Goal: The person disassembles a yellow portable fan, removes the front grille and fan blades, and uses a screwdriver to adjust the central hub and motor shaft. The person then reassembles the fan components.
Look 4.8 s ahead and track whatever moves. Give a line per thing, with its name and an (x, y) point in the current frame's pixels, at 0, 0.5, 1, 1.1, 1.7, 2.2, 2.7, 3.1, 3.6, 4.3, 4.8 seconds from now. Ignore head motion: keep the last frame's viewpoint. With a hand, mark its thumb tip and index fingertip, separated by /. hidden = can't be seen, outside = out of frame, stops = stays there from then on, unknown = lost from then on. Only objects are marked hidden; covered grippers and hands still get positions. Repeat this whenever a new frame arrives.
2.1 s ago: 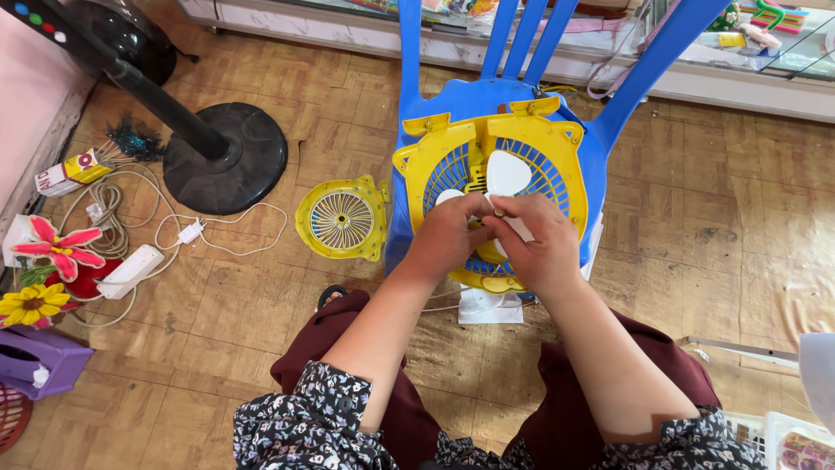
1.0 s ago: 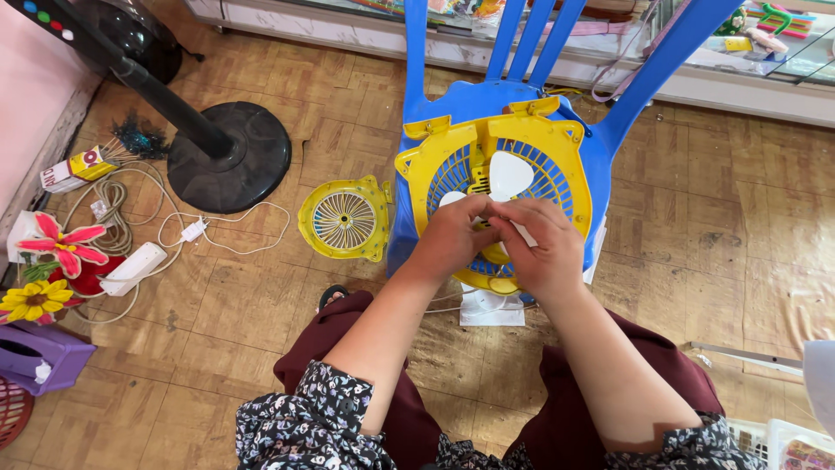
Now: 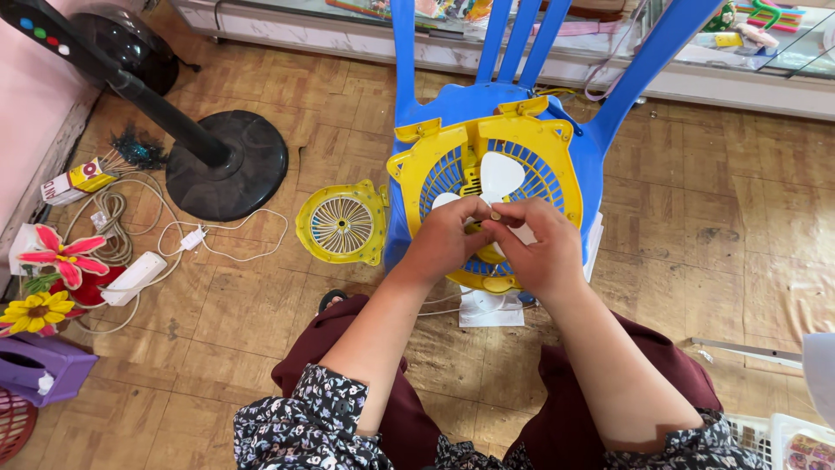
clear-handled screwdriver: (493, 215) (495, 218) (497, 219) (492, 220) (495, 216) (494, 222) (497, 222) (498, 220) (468, 208) (442, 213) (447, 212)
left hand: (498, 232)/(492, 219) (498, 234)/(502, 217) (501, 231)/(503, 212) (502, 232)/(501, 214) (501, 233)/(499, 210) (498, 237)/(501, 217) (493, 240)/(497, 220) (495, 233)/(495, 214) (491, 215)/(466, 204) (443, 208)/(433, 208) (456, 209)/(441, 207)
right hand: (490, 226)/(497, 204) (494, 224)/(495, 204) (505, 219)/(503, 205) (503, 224)/(501, 211) (499, 225)/(500, 211) (501, 231)/(499, 209) (497, 233)/(493, 209) (503, 230)/(497, 200) (497, 239)/(501, 238) (501, 230)/(500, 231) (498, 223)/(499, 221)

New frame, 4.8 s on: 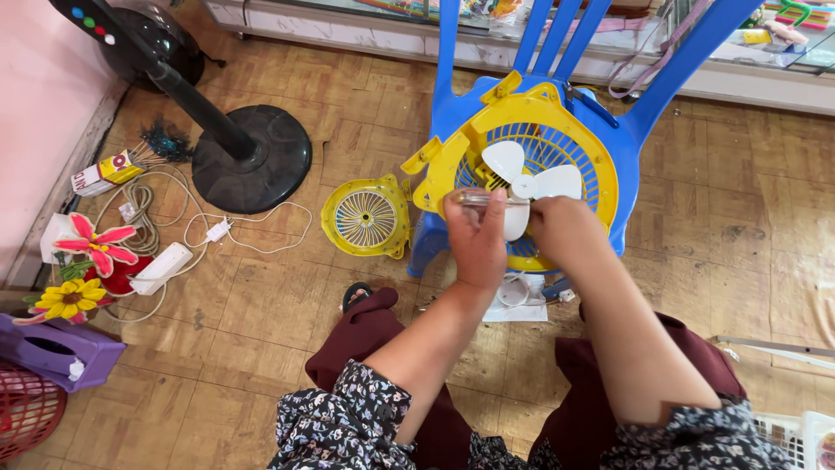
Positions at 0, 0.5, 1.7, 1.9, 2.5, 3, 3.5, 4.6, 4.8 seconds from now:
clear-handled screwdriver: (488, 200) (503, 183) (554, 187) (553, 188) (546, 197) (545, 203) (493, 201) (469, 200) (470, 200)
left hand: (498, 197)/(482, 196) (514, 188)/(505, 176) (524, 199)/(519, 177) (524, 201)/(520, 179) (536, 215)/(534, 198) (530, 221)/(532, 201) (514, 204)/(496, 197) (474, 191)/(467, 198) (473, 192)/(468, 198)
right hand: (534, 213)/(534, 212) (530, 249)/(534, 253) (550, 197)/(563, 184) (548, 199)/(561, 186) (537, 211)/(547, 180) (531, 210)/(539, 183) (532, 209)/(531, 206) (521, 224)/(529, 224) (521, 223)/(529, 225)

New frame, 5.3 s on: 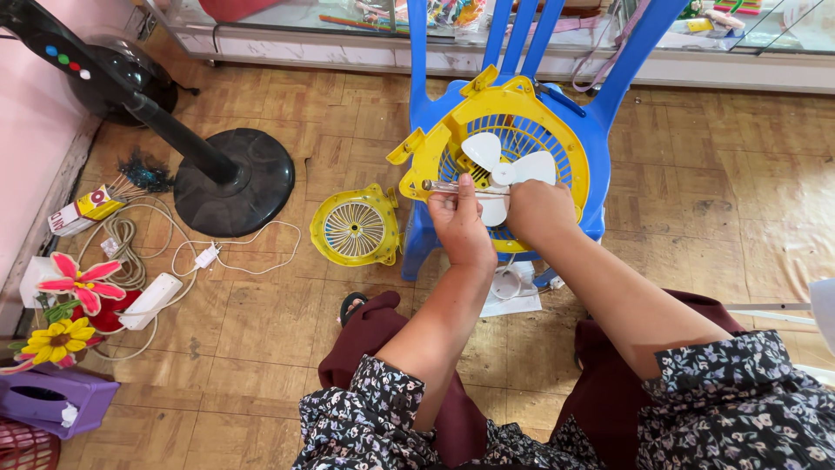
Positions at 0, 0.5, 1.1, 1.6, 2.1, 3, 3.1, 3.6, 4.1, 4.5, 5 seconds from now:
yellow portable fan with white blades: (500, 170) (498, 170) (547, 137) (547, 137) (547, 137) (547, 137) (547, 137) (547, 137) (547, 137) (535, 134) (529, 139)
clear-handled screwdriver: (462, 189) (458, 189) (492, 179) (497, 170) (487, 191) (486, 173) (490, 171) (545, 184) (614, 157) (604, 170) (613, 195)
left hand: (464, 180)/(459, 187) (461, 181)/(456, 188) (495, 171)/(488, 177) (498, 163)/(488, 165) (483, 184)/(478, 181) (490, 168)/(483, 167) (501, 170)/(492, 165) (566, 195)/(553, 177) (515, 153)/(501, 133) (484, 146)/(480, 133) (457, 171)/(435, 147)
right hand: (517, 207)/(520, 207) (512, 206)/(518, 204) (583, 328)/(588, 317) (543, 289)/(542, 285) (526, 262)/(528, 257) (547, 289)/(541, 282) (573, 250)/(565, 251) (561, 191)/(587, 169) (599, 170)/(598, 159) (589, 176)/(596, 162) (592, 169)/(593, 167)

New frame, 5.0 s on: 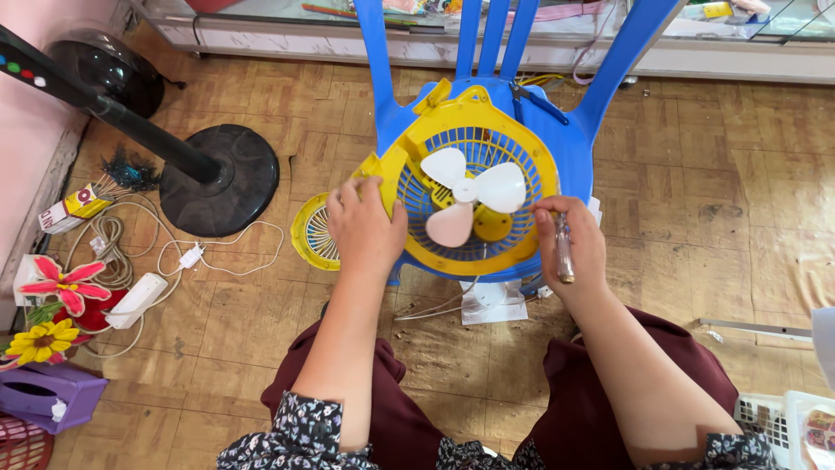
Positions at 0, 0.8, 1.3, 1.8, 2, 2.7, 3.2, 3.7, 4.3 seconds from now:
yellow portable fan with white blades: (465, 184) (483, 213) (480, 217) (475, 219) stops
clear-handled screwdriver: (562, 243) (556, 232) (527, 235) (549, 245) (567, 240) (529, 247) (522, 247) (511, 239) (510, 227)
left hand: (400, 208)/(378, 181) (489, 300)/(481, 301) (422, 200)/(389, 166) (411, 186)/(390, 198) (409, 190)/(387, 195) (406, 195)/(387, 201) (411, 198)/(391, 203) (412, 197)/(392, 203) (408, 201)/(389, 215)
right hand: (539, 214)/(542, 210) (533, 216)/(544, 197) (506, 229)/(518, 215) (520, 226)/(527, 200) (544, 217)/(541, 212) (508, 241)/(510, 239) (498, 245)/(501, 239) (499, 245)/(500, 230) (496, 234)/(512, 208)

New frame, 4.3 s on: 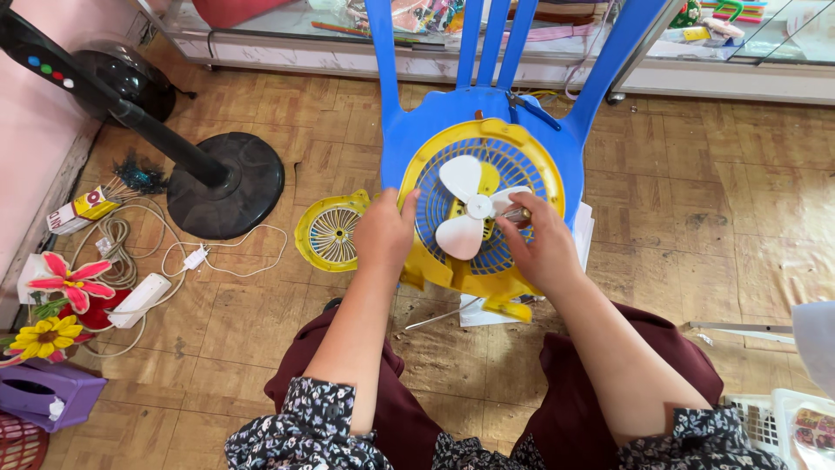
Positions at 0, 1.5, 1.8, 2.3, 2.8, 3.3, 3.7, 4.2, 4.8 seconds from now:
clear-handled screwdriver: (514, 215) (501, 195) (494, 203) (500, 206) (498, 208) (499, 209) (496, 217) (481, 217) (489, 219)
left hand: (417, 191)/(398, 205) (450, 192)/(439, 166) (481, 220)/(490, 183) (495, 222)/(499, 207) (494, 218)/(496, 205) (496, 221)/(493, 208) (493, 225)/(493, 210) stops
right hand: (501, 223)/(517, 197) (500, 200)/(502, 179) (501, 207)/(495, 191) (501, 215)/(494, 192) (491, 218)/(491, 195) (497, 214)/(496, 194) (483, 221)/(492, 207) (491, 222)/(480, 201) (483, 231)/(485, 204)

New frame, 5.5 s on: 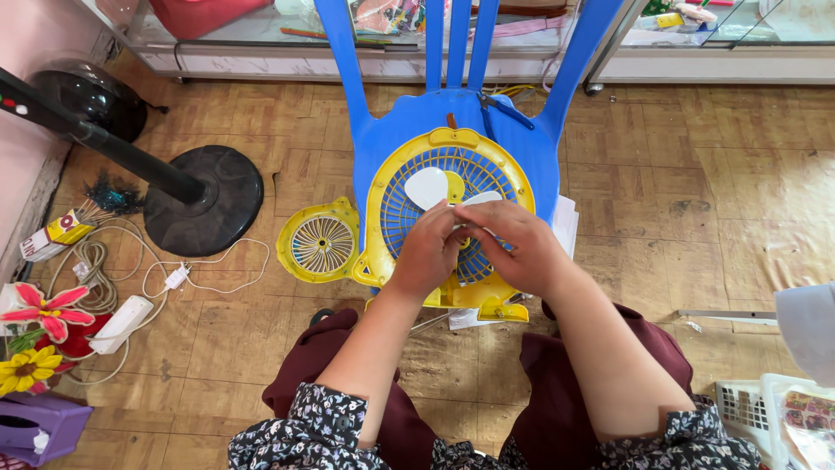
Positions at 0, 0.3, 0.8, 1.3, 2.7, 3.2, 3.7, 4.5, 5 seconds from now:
right hand: (474, 235)/(460, 210) (468, 227)/(476, 219) (475, 227)/(482, 216) (465, 233)/(477, 216) (459, 237)/(469, 220) (472, 227)/(476, 208) (467, 234)/(463, 210) (474, 240)/(458, 224) (482, 234)/(461, 212)

